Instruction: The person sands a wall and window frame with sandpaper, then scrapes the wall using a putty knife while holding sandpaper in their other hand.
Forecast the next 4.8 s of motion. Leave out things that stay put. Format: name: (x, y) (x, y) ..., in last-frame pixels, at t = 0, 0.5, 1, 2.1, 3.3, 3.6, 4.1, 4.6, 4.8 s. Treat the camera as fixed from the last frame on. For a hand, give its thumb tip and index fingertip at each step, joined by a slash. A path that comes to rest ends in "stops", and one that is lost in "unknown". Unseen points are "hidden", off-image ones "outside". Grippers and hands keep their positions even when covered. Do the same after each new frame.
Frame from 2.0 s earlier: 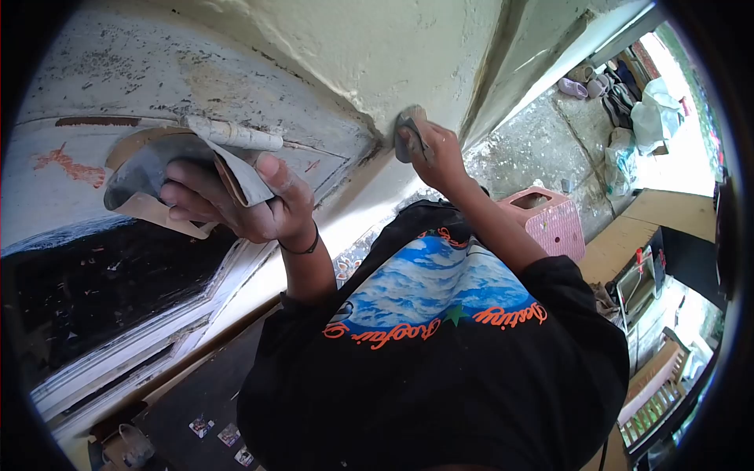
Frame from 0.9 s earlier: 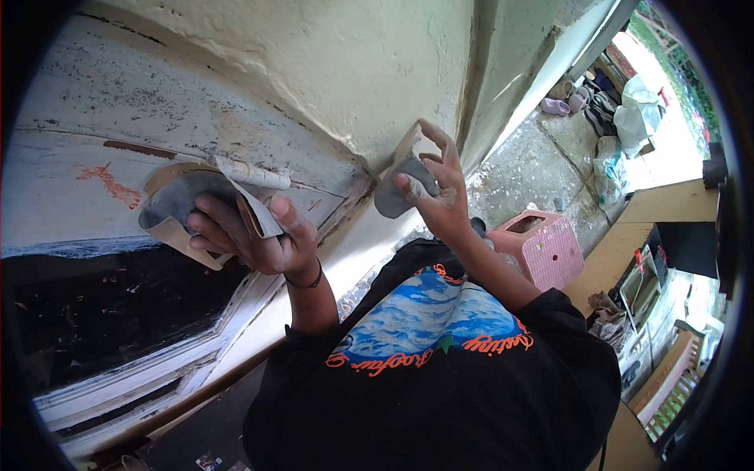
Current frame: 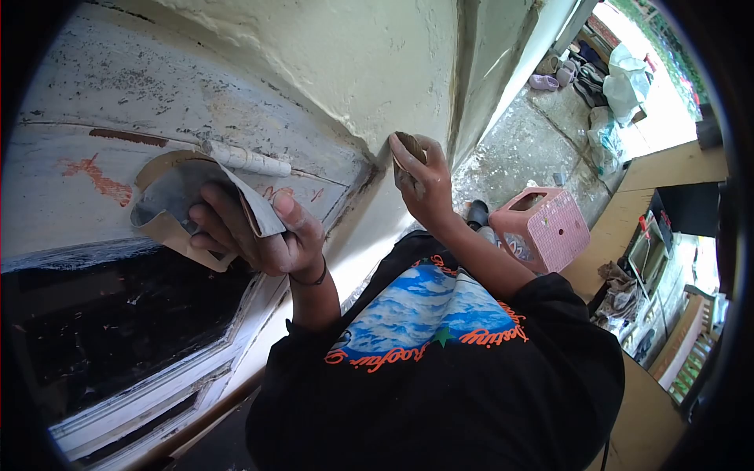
bundle of worn grey sandpaper sheets: (200, 205) (202, 207) (203, 207) (208, 205) (216, 197) stops
grey sandpaper piece with striped tan backing: (408, 155) (406, 160) (404, 153) (355, 99) (304, 43) outside outside outside outside
left hand: (282, 200)/(233, 177) (283, 193)/(230, 175) (282, 190)/(232, 176) (284, 189)/(251, 183) (290, 199)/(245, 183) stops
right hand: (406, 164)/(397, 138) (411, 179)/(395, 147) (407, 175)/(396, 137) (352, 128)/(327, 85) (315, 85)/(252, 13) (310, 43)/outside (316, 18)/outside (320, 3)/outside outside

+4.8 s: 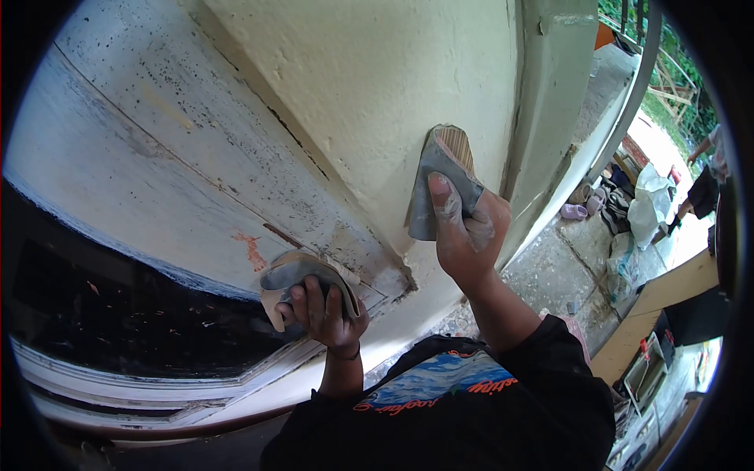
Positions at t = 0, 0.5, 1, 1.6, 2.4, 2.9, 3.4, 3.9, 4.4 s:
grey sandpaper piece with striped tan backing: (442, 179) (439, 177) (440, 177) (430, 178) (394, 147) (360, 156) (347, 115) (259, 16) hidden
left hand: (355, 297)/(330, 284) (355, 299)/(337, 289) (355, 299)/(338, 288) (357, 298)/(337, 287) (355, 298)/(333, 284) (355, 300)/(336, 287) (358, 298)/(340, 292) (360, 305)/(344, 296) (358, 311)/(334, 296)
right hand: (433, 182)/(434, 148) (428, 182)/(434, 143) (431, 185)/(433, 143) (422, 184)/(422, 135) (392, 159)/(372, 105) (380, 179)/(330, 119) (339, 140)/(310, 80) (227, 37)/outside unknown

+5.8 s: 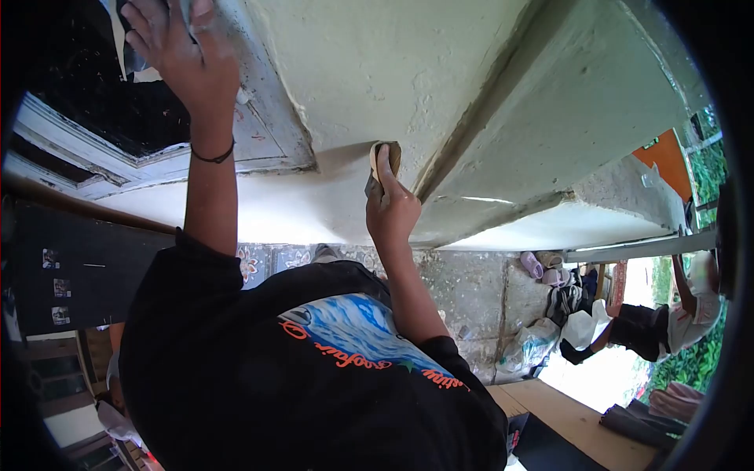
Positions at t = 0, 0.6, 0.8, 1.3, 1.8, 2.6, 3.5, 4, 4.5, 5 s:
bundle of worn grey sandpaper sheets: (147, 35) (226, 113) (205, 89) (203, 85) (203, 84) hidden (204, 86) (271, 158) (334, 204) (238, 212)
grey sandpaper piece with striped tan backing: (383, 165) (377, 189) (378, 184) (370, 141) (373, 158) (400, 144) (388, 157) (373, 229) (330, 245) (235, 253)
left hand: outside (258, 140)/(231, 113) (246, 114)/(211, 86) (253, 109)/(208, 84) (251, 109)/(206, 87) unknown
right hand: (376, 186)/(386, 146) (372, 198)/(380, 169) (372, 195)/(382, 164) (361, 163)/(375, 122) (366, 167)/(385, 137) (390, 152)/(392, 143) (387, 172)/(382, 155) (375, 226)/(367, 217) (350, 222)/(319, 225) (235, 229)/(228, 241)

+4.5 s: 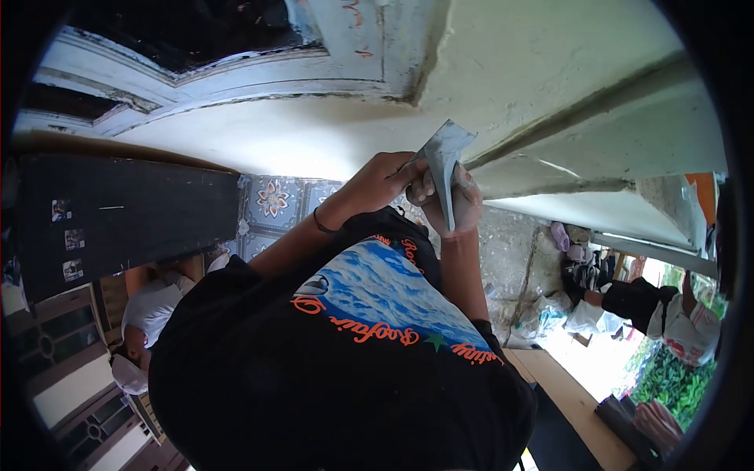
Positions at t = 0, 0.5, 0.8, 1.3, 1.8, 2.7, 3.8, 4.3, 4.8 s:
bundle of worn grey sandpaper sheets: (445, 144) (318, 138) (277, 141) (267, 151) (326, 129) (309, 108) outside stops
grey sandpaper piece with striped tan backing: (441, 188) (308, 187) (287, 181) (261, 187) (314, 165) (441, 161) (433, 158) (419, 160) (428, 159)
left hand: (422, 164)/(426, 174) (299, 154)/(311, 173) (260, 159)/(284, 161) (239, 154)/(268, 158) (304, 148)/(304, 149) (283, 133)/(281, 126) outside outside outside
right hand: (467, 167)/(430, 164) (313, 158)/(298, 171) (305, 150)/(304, 163) (281, 159)/(291, 167) (318, 155)/(322, 157) (455, 157)/(442, 153) (426, 153)/(421, 156) (413, 159)/(414, 158) (434, 155)/(432, 150)

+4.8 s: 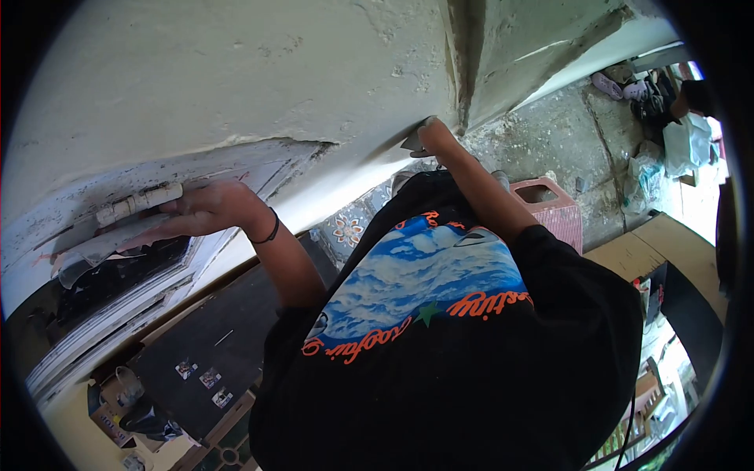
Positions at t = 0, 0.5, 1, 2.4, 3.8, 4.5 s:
bundle of worn grey sandpaper sheets: (104, 247) (105, 247) (109, 244) (114, 245) (98, 258) (99, 262)
grey sandpaper piece with striped tan backing: (417, 138) (413, 140) (420, 138) (404, 150) (375, 131) (353, 115)
left hand: (160, 202)/(120, 245) (168, 200)/(125, 241) (178, 200)/(130, 244) (172, 208)/(130, 224) (141, 217)/(121, 239) (149, 214)/(120, 239)
right hand: (419, 131)/(415, 126) (411, 134)/(411, 133) (419, 131)/(418, 131) (415, 146)/(402, 139) (387, 114)/(378, 130) (360, 103)/(367, 110)

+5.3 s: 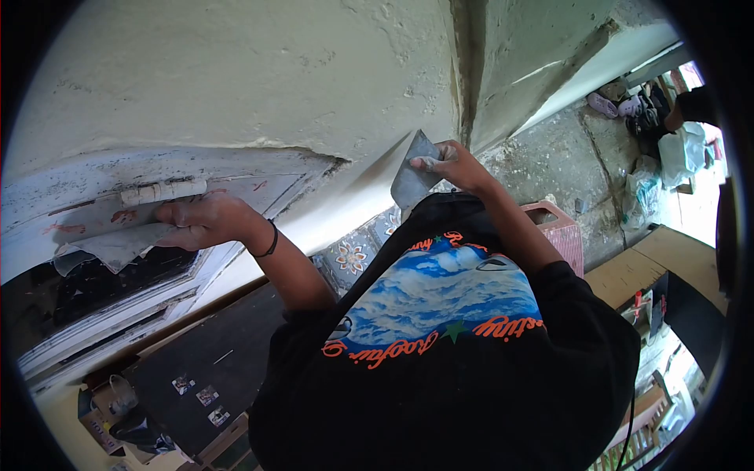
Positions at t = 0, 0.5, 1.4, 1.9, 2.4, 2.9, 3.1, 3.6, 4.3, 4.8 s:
grey sandpaper piece with striped tan backing: (416, 170) (418, 153) (403, 148) (376, 124) (485, 83) (297, 56) (293, 58) (226, 89) (223, 41) (218, 44)
left hand: (170, 213)/(136, 228) (169, 212)/(134, 230) (165, 213)/(133, 235) (167, 211)/(135, 233) (161, 215)/(131, 237) (159, 221)/(121, 236) (152, 227)/(115, 243) (149, 224)/(110, 245) (163, 218)/(132, 232) (164, 210)/(133, 234)
right hand: (413, 164)/(417, 171) (425, 147)/(423, 157) (403, 133)/(408, 144) (376, 107)/(385, 114) (396, 151)/(429, 124) (321, 108)/(261, 89) (307, 88)/(244, 61) (240, 111)/(191, 91) (239, 64)/(207, 16) (236, 65)/(199, 14)

